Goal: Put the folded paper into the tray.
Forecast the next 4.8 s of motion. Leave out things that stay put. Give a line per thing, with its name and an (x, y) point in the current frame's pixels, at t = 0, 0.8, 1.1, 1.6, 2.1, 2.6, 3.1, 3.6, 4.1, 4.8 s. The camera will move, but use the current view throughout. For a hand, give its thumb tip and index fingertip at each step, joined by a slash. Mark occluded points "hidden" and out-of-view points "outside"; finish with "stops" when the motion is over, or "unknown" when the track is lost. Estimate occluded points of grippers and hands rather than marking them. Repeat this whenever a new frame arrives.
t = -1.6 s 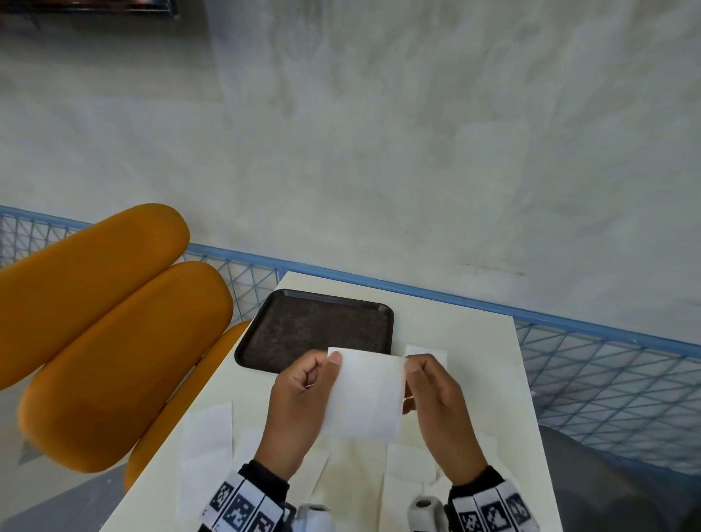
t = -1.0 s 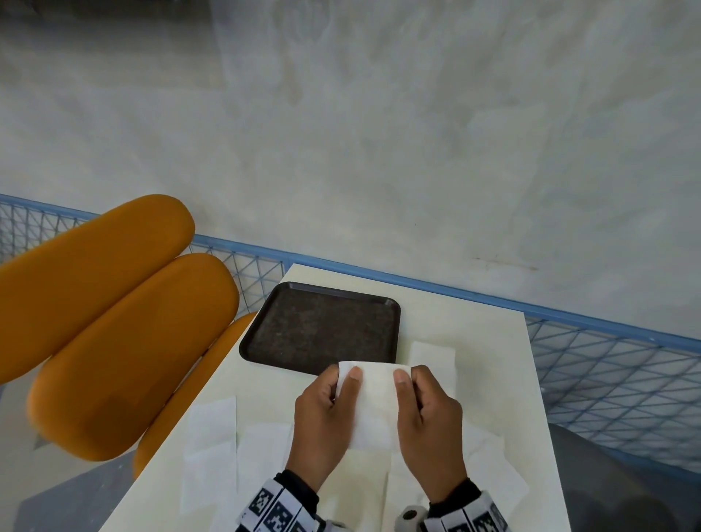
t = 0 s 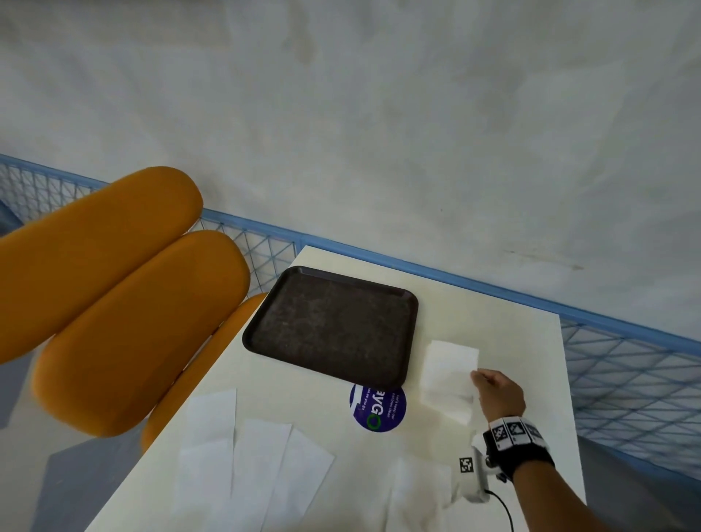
white paper napkin: (298, 479) (298, 479) (298, 479) (310, 465) (321, 452) (331, 439) (334, 423) (324, 431) (330, 461) (350, 449)

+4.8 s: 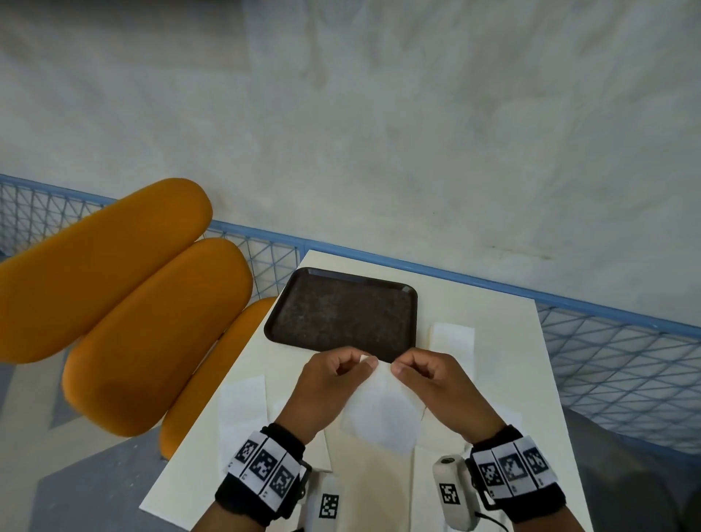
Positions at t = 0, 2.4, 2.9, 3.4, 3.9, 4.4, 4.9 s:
white paper napkin: (382, 407) (456, 347) stops
white paper napkin: (312, 448) (312, 448) (303, 436) (292, 421) (278, 402) (298, 376) (341, 380)

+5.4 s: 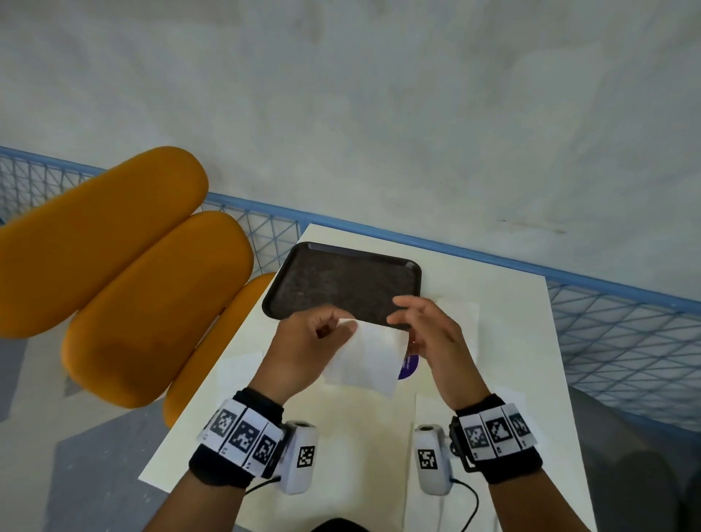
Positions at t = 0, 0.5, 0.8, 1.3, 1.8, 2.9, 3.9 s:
white paper napkin: (368, 356) (389, 342) (398, 332) (399, 336) (395, 339) (457, 322) (453, 328)
white paper napkin: (241, 375) (241, 375) (241, 375) (241, 375) (241, 375) (244, 400) (328, 417)
left hand: (353, 318)/(355, 322) (363, 302)/(368, 306) (364, 300)/(372, 303) (375, 313)/(386, 325) (373, 319)/(380, 334) (259, 439)/(224, 437) (300, 453)/(306, 425)
right hand: (407, 315)/(392, 303) (411, 310)/(416, 324) (425, 298)/(421, 318) (425, 310)/(420, 335) (413, 322)/(410, 340) (476, 322)/(476, 327) (347, 427)/(361, 409)

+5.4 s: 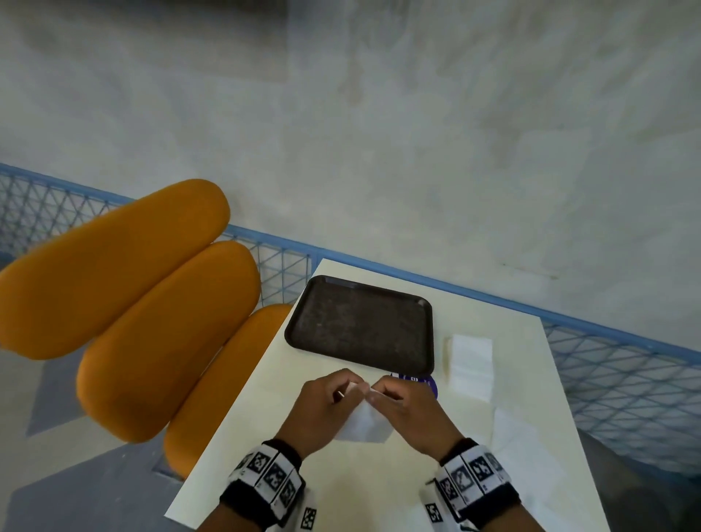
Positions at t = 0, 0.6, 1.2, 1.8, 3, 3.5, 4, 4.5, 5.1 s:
white paper napkin: (365, 417) (363, 394) (397, 397) (433, 390) (477, 351) (480, 354) stops
white paper napkin: (564, 518) (564, 518) (564, 518) (564, 518) (564, 518) (564, 518) (564, 518) (564, 518) outside
left hand: (363, 381)/(362, 390) (344, 354)/(349, 367) (377, 372)/(369, 399) (405, 369)/(393, 395) (343, 526)/(337, 467) (355, 506)/(341, 447) (348, 504)/(339, 450) (350, 503)/(340, 455) outside/(342, 491)
right hand: (367, 391)/(375, 410) (389, 366)/(391, 387) (412, 373)/(415, 392) (439, 393)/(442, 406) (488, 357)/(487, 358) (489, 360)/(489, 358) (520, 409)/(518, 404) outside outside

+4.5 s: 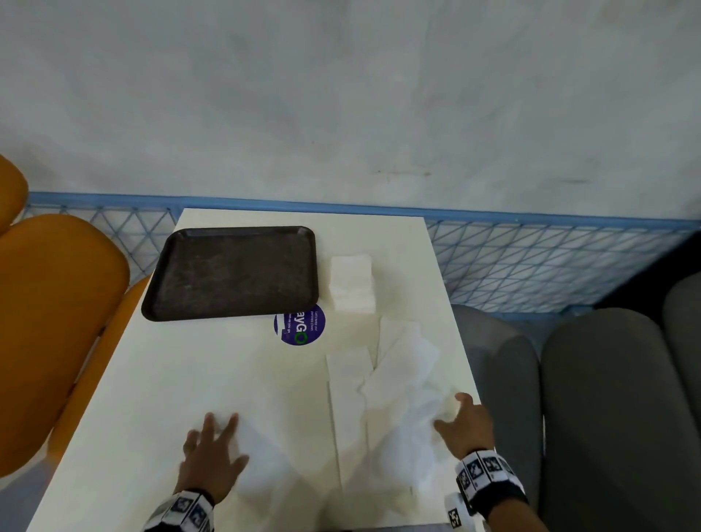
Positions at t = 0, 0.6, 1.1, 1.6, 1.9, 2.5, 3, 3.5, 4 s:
white paper napkin: (422, 433) (434, 457) (436, 420) (439, 357) (441, 320) (448, 316) (448, 321) (431, 324) (387, 328)
left hand: (246, 452)/(230, 412) (244, 488)/(235, 446) (348, 414)/(342, 401) (381, 337)/(386, 337) (365, 311)/(380, 306) (360, 302)/(370, 285) (389, 306)/(394, 305) (382, 304)/(385, 299) (355, 317)/(355, 311)
right hand: (435, 423)/(458, 399) (434, 452)/(455, 444) (433, 387)/(427, 378) (420, 336)/(409, 317) (418, 316)/(402, 298) (428, 300)/(421, 306) (430, 303)/(423, 312) (393, 282)/(398, 301) (352, 282)/(385, 295)

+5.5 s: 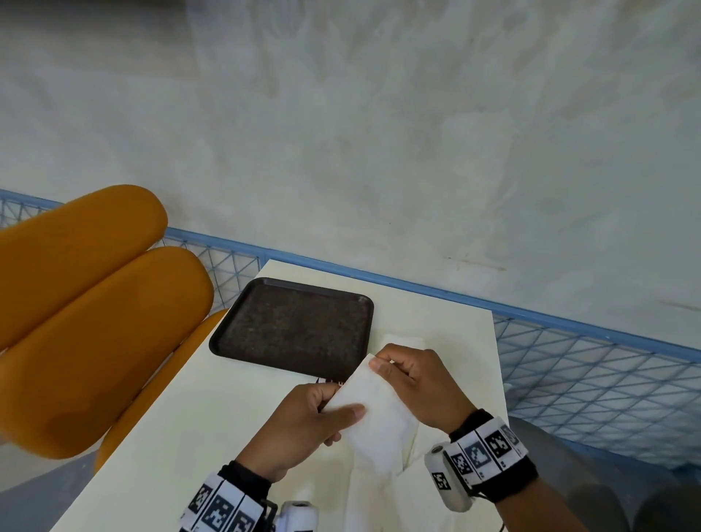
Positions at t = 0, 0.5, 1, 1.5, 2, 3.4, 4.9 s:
white paper napkin: (376, 415) (369, 396) (361, 397) (370, 370) hidden (400, 357) (400, 357)
white paper napkin: hidden hidden hidden hidden hidden (442, 492) (344, 479)
left hand: (363, 402)/(360, 412) (356, 388)/(360, 394) (343, 358)/(349, 377) (298, 372)/(306, 375) unknown
right hand: (373, 360)/(378, 377) (394, 376)/(409, 406) (383, 370)/(398, 396) (395, 382)/(391, 387) unknown

